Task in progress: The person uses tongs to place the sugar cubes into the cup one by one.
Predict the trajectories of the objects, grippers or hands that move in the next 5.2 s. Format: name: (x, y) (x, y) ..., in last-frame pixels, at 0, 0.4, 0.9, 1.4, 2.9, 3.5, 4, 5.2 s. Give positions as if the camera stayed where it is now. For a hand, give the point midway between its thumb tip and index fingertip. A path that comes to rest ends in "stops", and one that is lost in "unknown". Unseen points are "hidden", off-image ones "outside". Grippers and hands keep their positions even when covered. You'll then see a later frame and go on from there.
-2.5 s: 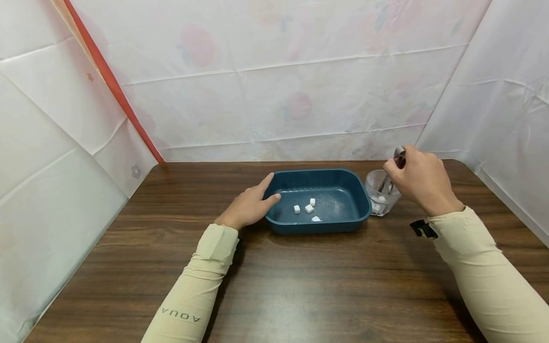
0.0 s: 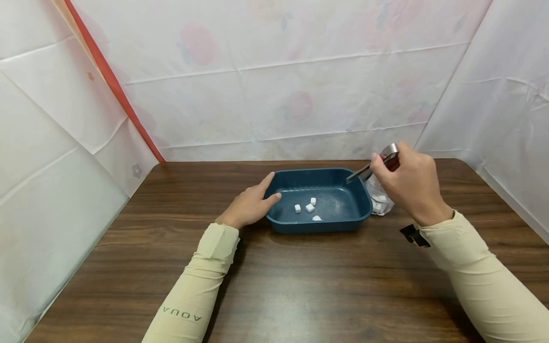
metal tongs: (371, 166) (362, 172) (354, 176) (349, 182) (338, 187) (335, 188) (331, 189) (328, 192)
right hand: (376, 160) (366, 168) (358, 173) (353, 178) (340, 184) (338, 187) (334, 190) (329, 193)

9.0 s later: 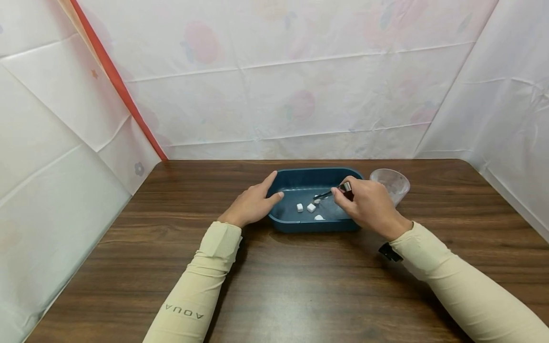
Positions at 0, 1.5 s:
metal tongs: (332, 191) (345, 182)
white sugar cube: (317, 199) (328, 191)
right hand: (333, 195) (347, 183)

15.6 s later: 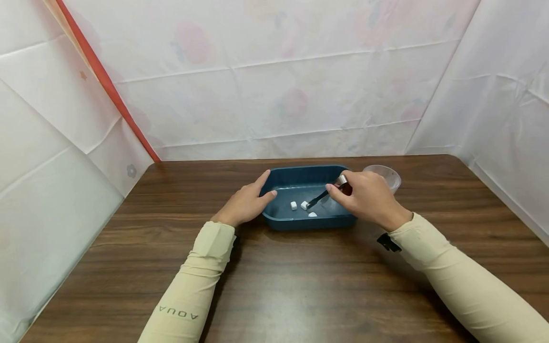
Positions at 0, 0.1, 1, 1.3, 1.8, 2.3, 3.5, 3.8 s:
right hand: (328, 192) (328, 194) (321, 199) (320, 200) (320, 199) (320, 200) (327, 196) (330, 194)

